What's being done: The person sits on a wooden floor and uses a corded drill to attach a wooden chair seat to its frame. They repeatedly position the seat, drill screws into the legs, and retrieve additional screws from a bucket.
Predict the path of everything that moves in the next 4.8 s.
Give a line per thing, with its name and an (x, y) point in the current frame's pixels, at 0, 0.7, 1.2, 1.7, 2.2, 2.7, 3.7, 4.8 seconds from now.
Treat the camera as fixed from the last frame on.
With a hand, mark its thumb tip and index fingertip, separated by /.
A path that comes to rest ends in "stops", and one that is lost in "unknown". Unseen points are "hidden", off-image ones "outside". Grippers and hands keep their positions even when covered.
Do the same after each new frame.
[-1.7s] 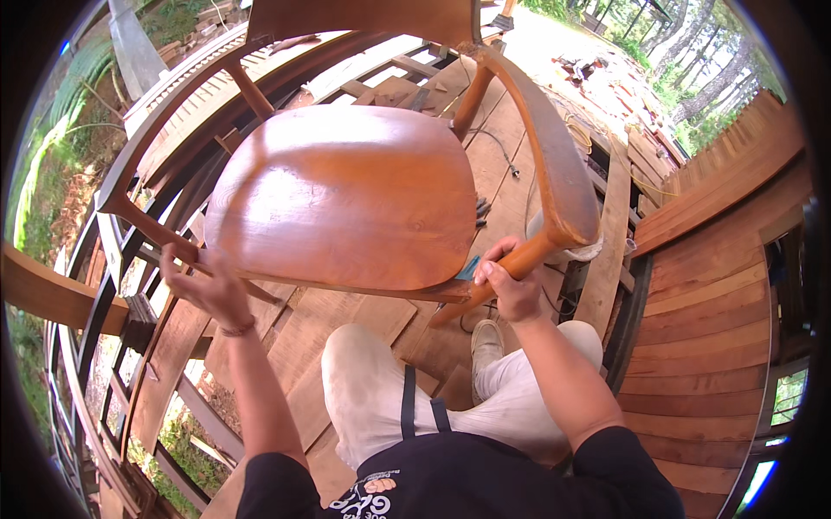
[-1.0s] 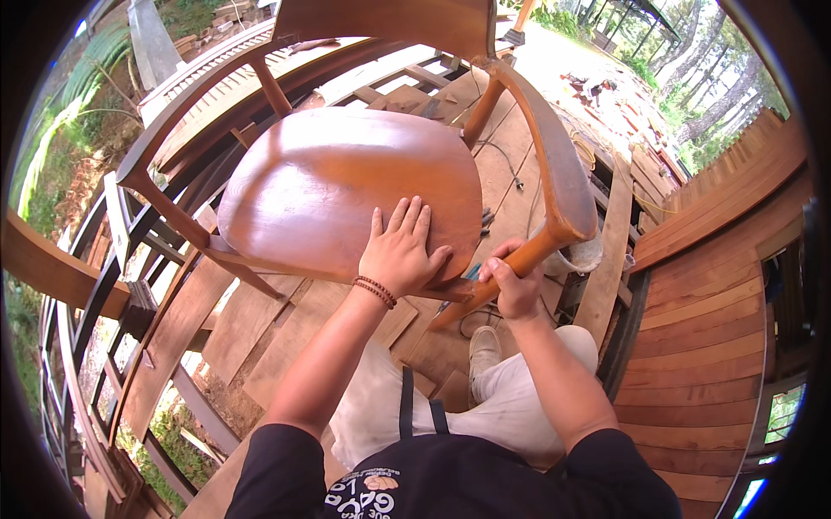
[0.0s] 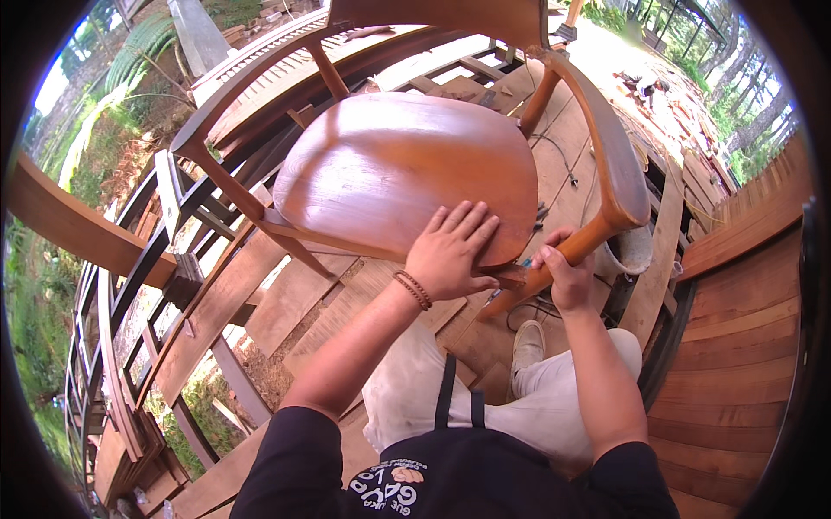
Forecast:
wooden armchair frame: (512, 278) (504, 278) (505, 277) (505, 273) (508, 277) (508, 277) (476, 261) (494, 263)
glossy wooden chair seat: (406, 178) (410, 197) (416, 208) (423, 190) (451, 173) (451, 173) (421, 181) (388, 177)
teal corded drill: (525, 263) (525, 263) (525, 263) (525, 263) (516, 279) (501, 285) (626, 295) (588, 318)
steel driver bit: hidden hidden hidden (561, 310) (476, 308) (458, 300) (553, 254) (509, 294)
left hand: (489, 274)/(487, 212) (476, 277)/(475, 210) (469, 272)/(473, 209) (459, 271)/(465, 209) (457, 278)/(471, 213) (473, 261)/(479, 206) (454, 286)/(444, 235) (460, 282)/(446, 235)
right hand: (544, 246)/(546, 243) (547, 252)/(550, 243) (533, 253)/(533, 242) (662, 254)/(651, 261) (526, 283)/(533, 271) (522, 290)/(520, 273) (644, 329)/(633, 296) (612, 338)/(597, 314)

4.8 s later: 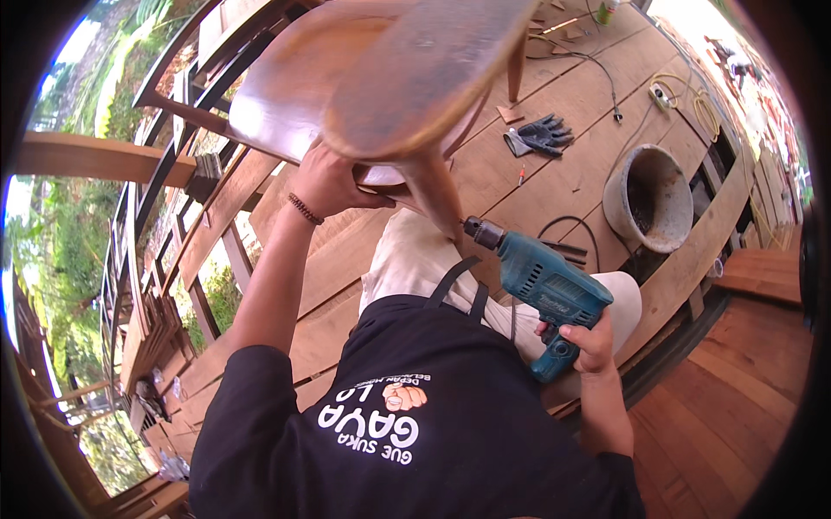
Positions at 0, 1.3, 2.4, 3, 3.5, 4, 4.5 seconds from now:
wooden armchair frame: (422, 182) (435, 202) (439, 202) (461, 209) (463, 216) (434, 194) (434, 194)
glossy wooden chair seat: (312, 84) (365, 98) (370, 102) (328, 108) (335, 93) (331, 61) (331, 61)
teal corded drill: (548, 285) (554, 288) (634, 289) (646, 284) (627, 234) (583, 162) (500, 188)
steel driver bit: (461, 222) hidden hidden hidden hidden (556, 112) (464, 152)
left hand: (388, 197)/(381, 142) (255, 137)/(276, 109) (277, 139)/(279, 135) (431, 233)/(444, 209) (439, 241)/(447, 204) (415, 138)/(422, 95) (412, 136)/(410, 84)
right hand: (565, 326)/(564, 284) (578, 320)/(563, 288) (652, 332)/(633, 296) (661, 298)/(643, 276) (653, 277)/(639, 257) (589, 165)/(584, 166) (511, 187)/(498, 190)

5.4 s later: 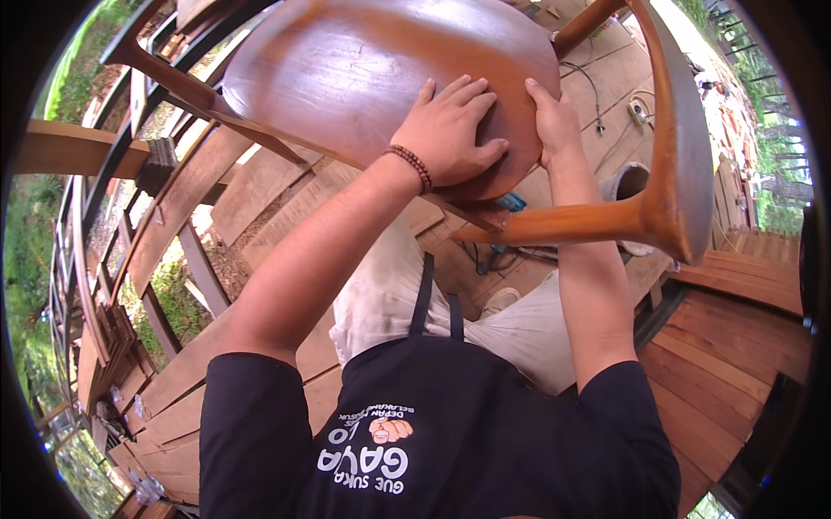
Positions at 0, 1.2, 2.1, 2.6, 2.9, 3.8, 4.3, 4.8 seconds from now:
glossy wooden chair seat: (390, 84) (405, 104) (418, 69) (410, 76) (407, 77) (406, 75) (395, 77) (410, 63)
left hand: (496, 141)/(486, 91) (357, 79)/(338, 35) (350, 96)/(335, 50) (292, 66)/(274, 38) (278, 43)/(248, 58) (275, 42)/(245, 63) (272, 41)/(241, 62) (371, 75)/(344, 43)
right hand: (528, 78)/(526, 79) (522, 85)/(534, 91) (435, 147)/(489, 126) (441, 135)/(493, 138) (473, 131)/(527, 142) (471, 124)/(526, 144) (477, 122)/(526, 139) (367, 140)/(397, 120)

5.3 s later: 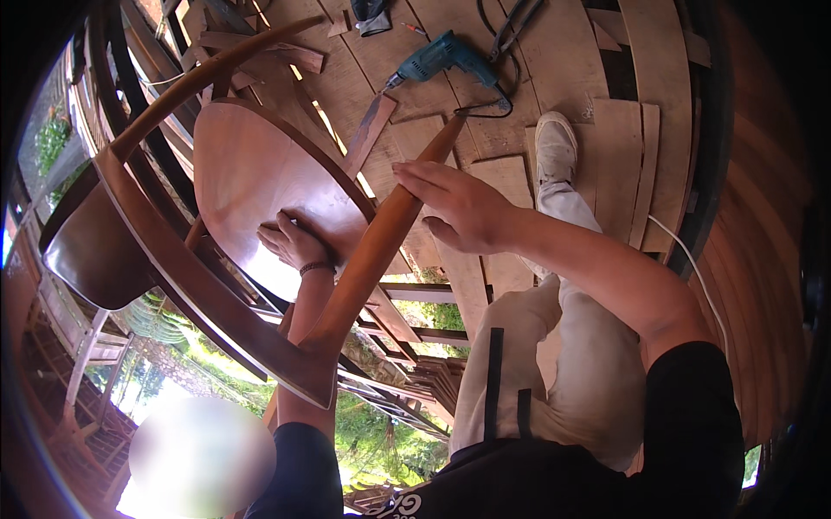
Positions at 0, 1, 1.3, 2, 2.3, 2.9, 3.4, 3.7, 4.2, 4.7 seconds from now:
wooden armchair frame: (390, 227) (406, 199) (408, 206) (403, 223) (390, 226) stops
steel driver bit: (382, 91) (382, 91) (382, 91) (382, 91) (382, 91) (382, 91) (381, 91) (379, 92) (379, 92) (386, 74)
left hand: (280, 210)/(260, 226) (270, 180)/(251, 181) (266, 180)/(249, 178) (271, 183)/(253, 186) (269, 186)/(251, 185) (278, 207)/(257, 204) (285, 217)/(261, 215) (288, 216)/(265, 215) (286, 210)/(261, 210) (291, 204)/(267, 206)
right hand: (436, 217)/(404, 170) (439, 172)/(419, 146) (435, 171)/(413, 147) (436, 182)/(412, 156) (449, 168)/(428, 134) (490, 75)/(489, 55) (454, 61)/(453, 21) (422, 32)/(425, 20) (425, 33)/(416, 27) (453, 73)/(448, 38)

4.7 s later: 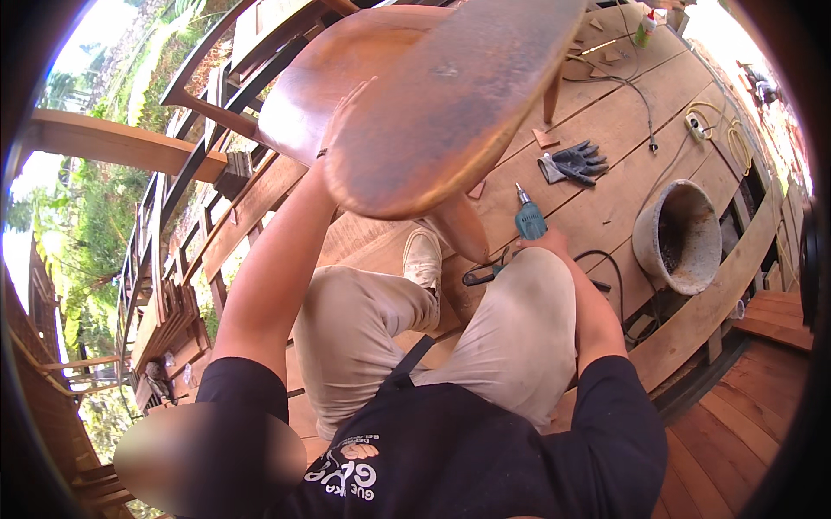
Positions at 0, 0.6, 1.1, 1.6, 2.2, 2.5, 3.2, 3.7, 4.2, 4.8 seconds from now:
teal corded drill: (530, 222) (679, 235) (518, 360) (472, 399) (546, 403) (562, 406) (529, 397) (529, 380) (533, 378) (538, 369)
bit with orange collar: hidden hidden (604, 297) (396, 156) (426, 121) stops
steel driver bit: (517, 187) (688, 125) (443, 294) (407, 318) (480, 250) (561, 239) (553, 252) (542, 246) (538, 250) (562, 245)
left hand: (399, 111)/(391, 84) (385, 148)/(399, 159) (587, 345)/(593, 325) (557, 374)/(571, 369) (587, 344)/(611, 351) (622, 315)/(627, 325) (590, 310)/(583, 322) (580, 293)/(573, 307) (571, 295)/(556, 309) (590, 246)/(591, 270)
right hand: (522, 243)/(548, 232) (661, 264)/(690, 226) (635, 319)/(639, 290) (474, 155)/(462, 146) (580, 412)/(585, 359) (557, 427)/(579, 386) (539, 393)/(560, 379) (539, 387)/(575, 357) (545, 378)/(565, 360) (554, 373)/(579, 351)

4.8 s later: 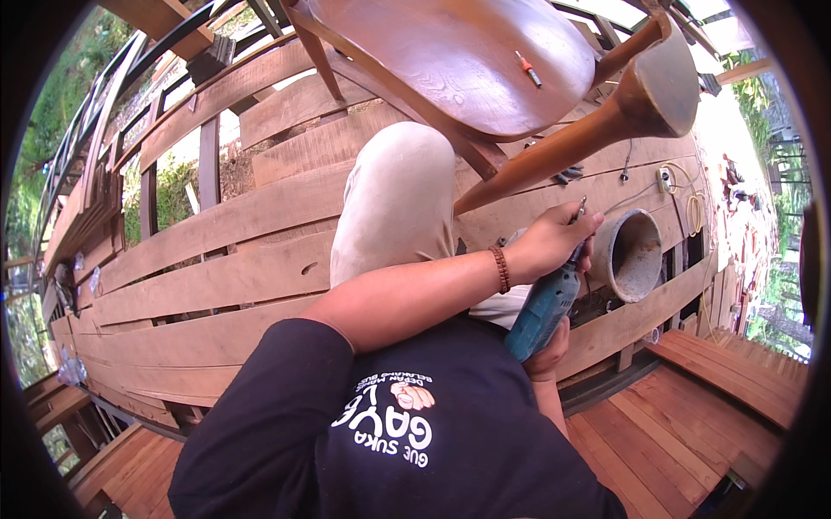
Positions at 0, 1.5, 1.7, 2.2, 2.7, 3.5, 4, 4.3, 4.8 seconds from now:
teal corded drill: (545, 305) (553, 300) (557, 301) (557, 319) (507, 319) (494, 307) (485, 314) (481, 314) (491, 309)
bit with orange collar: (528, 69) (528, 69) (541, 74) (446, 83) (491, 167) (503, 184) (469, 190) (486, 197) (505, 204)
steel driver bit: (580, 208) hidden hidden (479, 41) stops
left hand: (600, 216)/(590, 236) (516, 60)/(529, 56) (525, 63)/(527, 62) (410, 78)/(418, 74) (449, 120)/(464, 124) (471, 143)/(491, 166) (439, 123)/(454, 186) (440, 122)/(448, 184) (478, 133)/(478, 181)
right hand: (517, 326)/(545, 310) (525, 323)/(554, 310) (525, 325)/(562, 308) (522, 362)/(552, 325) (500, 366)/(512, 320) (486, 352)/(511, 309) (480, 348)/(498, 310) (480, 342)/(496, 310) (491, 339)/(512, 302)

